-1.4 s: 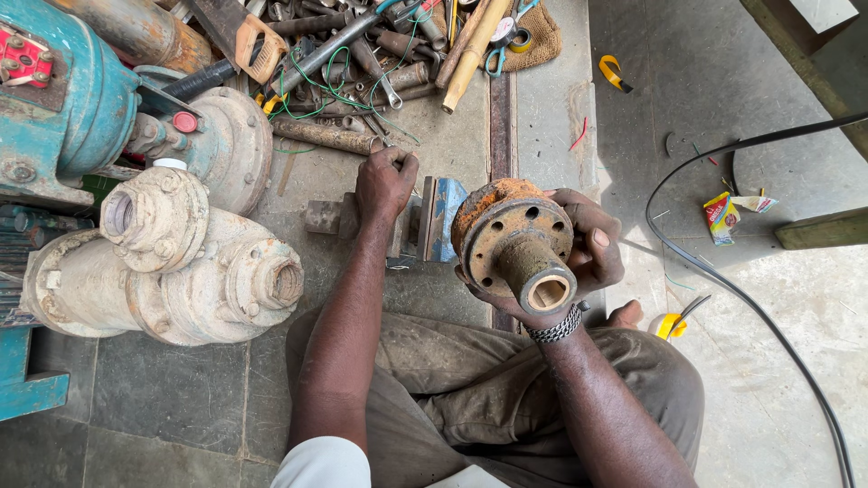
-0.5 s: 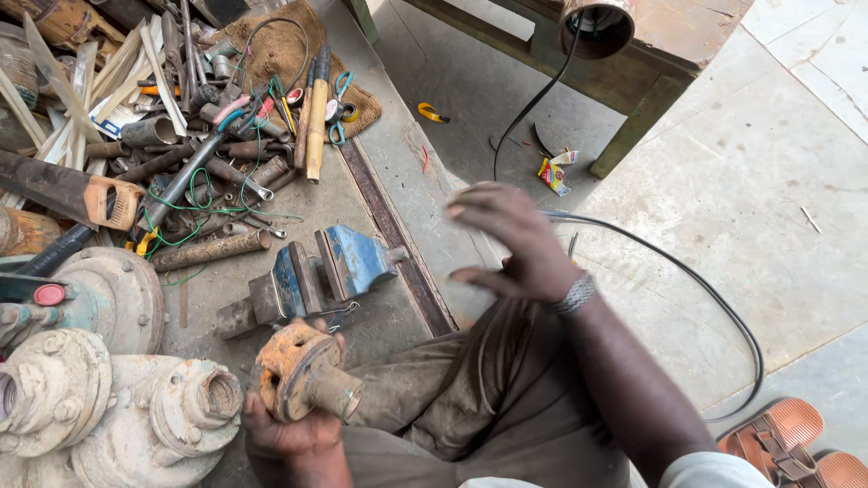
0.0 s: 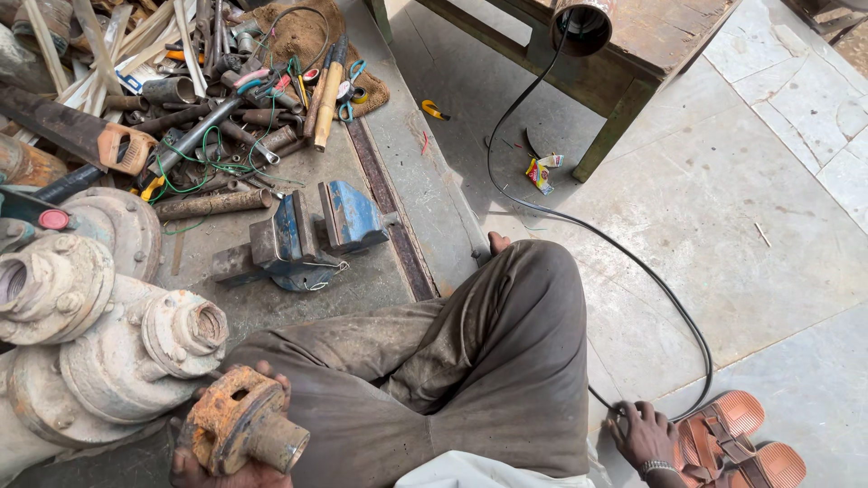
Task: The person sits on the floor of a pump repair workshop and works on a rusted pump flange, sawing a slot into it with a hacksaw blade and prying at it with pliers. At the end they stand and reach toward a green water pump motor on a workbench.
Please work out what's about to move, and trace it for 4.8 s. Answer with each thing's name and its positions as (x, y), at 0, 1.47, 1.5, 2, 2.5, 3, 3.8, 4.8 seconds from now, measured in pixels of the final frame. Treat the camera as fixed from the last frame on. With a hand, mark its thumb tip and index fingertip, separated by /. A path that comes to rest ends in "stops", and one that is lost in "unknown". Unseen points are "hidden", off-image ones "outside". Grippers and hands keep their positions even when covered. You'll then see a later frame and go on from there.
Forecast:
rusty pump flange: (241, 423) (232, 220) (233, 221) (209, 220) (190, 230) (211, 212) (209, 227) (208, 228)
long black cable: (637, 263) (328, 166) (330, 167) (347, 161) (316, 195) (314, 206) (316, 206) (274, 222)
left hand: (177, 450)/(208, 386) (192, 220)/(200, 214) (192, 220)/(201, 215) (214, 212)/(191, 217) (217, 221)/(190, 225) (244, 209)/(208, 211) (240, 234)/(221, 232) (276, 225)/(289, 214)
right hand: (609, 424)/(621, 403) (331, 162)/(336, 162) (332, 166)/(337, 166) (349, 159)/(346, 164) (323, 196)/(325, 195) (324, 207)/(328, 204) (322, 210)/(326, 205) (293, 226)/(301, 222)

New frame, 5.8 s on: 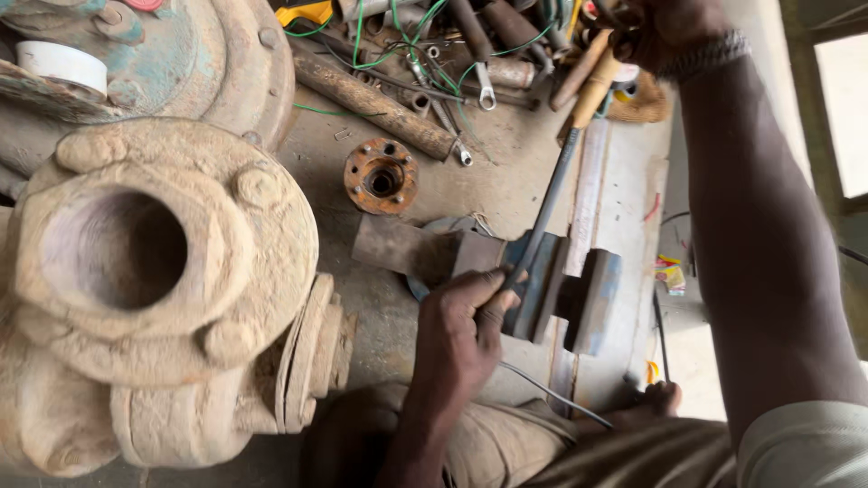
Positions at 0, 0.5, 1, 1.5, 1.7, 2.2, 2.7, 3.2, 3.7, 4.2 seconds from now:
long black cable: (515, 278) (490, 319) (440, 285) (437, 290) (437, 280) (416, 272) (433, 295) (438, 314) (438, 318) (437, 308)
pliers with red and black handles: (617, 20) (657, 371) (530, 343) (501, 305) (556, 321) (689, 426) (572, 309) (485, 313) (523, 286) (495, 319)
left hand: (507, 291)/(514, 277) (495, 324)/(492, 308) (422, 302)/(423, 291) (422, 313)/(419, 294) (422, 301)/(419, 287) (397, 293)/(389, 281) (416, 330)/(415, 316) (429, 354)/(420, 336) (427, 351)/(421, 343) (430, 347)/(418, 336)
right hand: outside (717, 447)/(665, 364) (543, 396)/(556, 309) (493, 374)/(498, 307) (526, 400)/(547, 327) outside/(648, 458) (532, 398)/(527, 384) (494, 393)/(479, 350) (503, 374)/(489, 338) (508, 386)/(482, 359)

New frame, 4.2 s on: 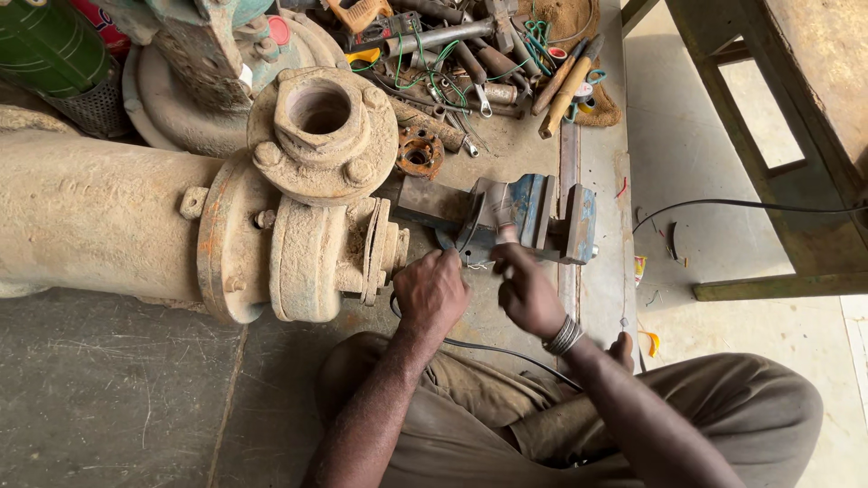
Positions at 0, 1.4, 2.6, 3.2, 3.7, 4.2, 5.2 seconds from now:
long black cable: (461, 247) (475, 223) (471, 234) (468, 238) (470, 241) (464, 241) (470, 246)
pliers with red and black handles: (505, 224) (532, 218) (504, 224) (571, 188) (537, 183) (498, 227) (571, 158)
left hand: (457, 279)/(448, 269) (477, 247)/(464, 227) (469, 258)/(459, 236) (460, 264)/(454, 252) (464, 267)/(459, 252) (472, 269)/(465, 253) (462, 271)/(457, 264)
right hand: (518, 278)/(498, 251) (532, 253)/(517, 234) (510, 287)/(501, 257) (528, 230)/(545, 198) (512, 255)/(516, 212) (509, 275)/(499, 230) (524, 237)/(538, 189)

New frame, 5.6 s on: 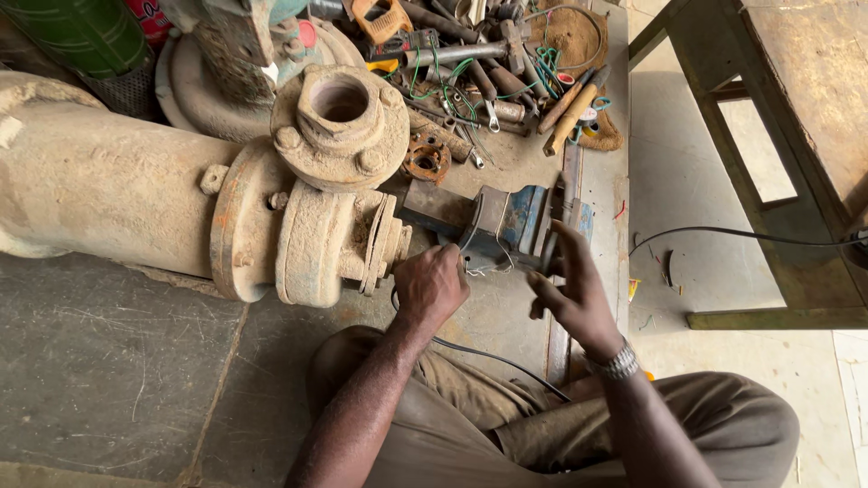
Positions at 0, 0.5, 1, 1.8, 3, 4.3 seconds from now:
rusty pump flange: (427, 160) (427, 160) (427, 160) (405, 159) (491, 210) (500, 219)
long black cable: (464, 247) (477, 255) (551, 266) (662, 245) (559, 246) (556, 256)
pliers with red and black handles: (556, 224) (584, 262) stops
left hand: (457, 264)/(452, 261) (476, 261)/(480, 253) (533, 272)/(535, 264) (424, 180)/(374, 151) (441, 204)/(507, 183) (469, 218)/(487, 186)
right hand: (535, 278)/(557, 225) (577, 292)/(591, 268) (548, 274)/(535, 257) (678, 252)/(650, 261) (566, 259)/(564, 230) (563, 272)/(564, 253)

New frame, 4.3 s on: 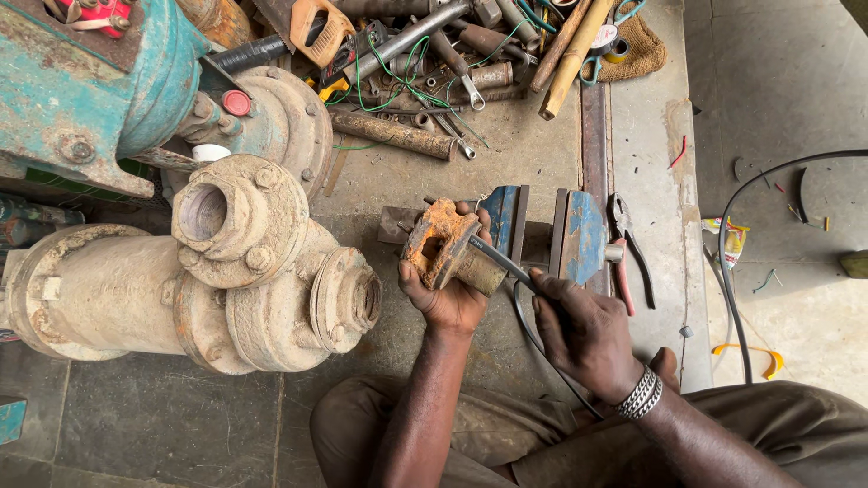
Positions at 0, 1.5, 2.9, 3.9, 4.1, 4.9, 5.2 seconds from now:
rusty pump flange: (452, 249) (474, 260) (489, 267) (495, 276) (487, 276) (311, 320) (349, 301)
long black cable: (529, 281) (543, 290) (551, 298) (564, 284) (571, 282) (574, 275) (685, 211)
left hand: (403, 267)/(443, 204) (442, 282)/(465, 222) (504, 313)/(471, 231) (498, 314)/(469, 246) (489, 314)/(457, 255) (245, 380)/(295, 255) (285, 322)/(366, 236)
right hand: (541, 299)/(537, 275) (559, 294)/(573, 312) (564, 278)/(576, 302) (549, 292)/(570, 282) (544, 290)/(587, 290) (589, 279)/(595, 306) (709, 209)/(680, 217)

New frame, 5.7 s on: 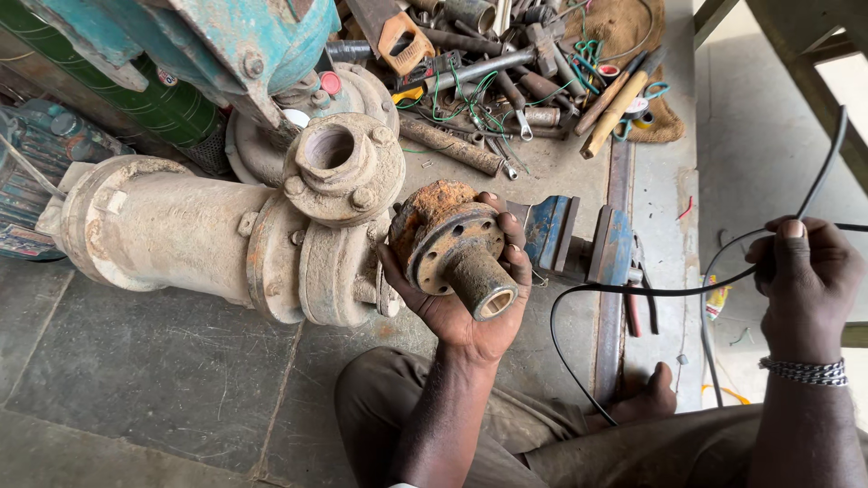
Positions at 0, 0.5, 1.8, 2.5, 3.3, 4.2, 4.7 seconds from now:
rusty pump flange: (456, 248) (448, 290) (563, 226) (581, 226) (566, 223) (576, 213) (577, 218)
long black cable: (795, 224) (804, 328) (813, 285) stops
pliers with red and black handles: (639, 282) (639, 282) (639, 282) (639, 282) (639, 282) (636, 285) (653, 212)
blue bench vise: (563, 239) (563, 239) (587, 248) (596, 252) (595, 252) (609, 237) (609, 237)
left hand: (376, 254)/(479, 196) (357, 295)/(457, 219) (587, 266)/(528, 214) (594, 259)/(557, 206) (582, 260)/(546, 209) (596, 244)/(555, 200) (600, 248)/(561, 204)
right hand: (793, 228)/(769, 244) (573, 381)/(579, 357) (574, 289)/(620, 224) (587, 292)/(617, 227) (594, 288)/(618, 223) (621, 298)/(641, 263) (639, 239)/(650, 223)

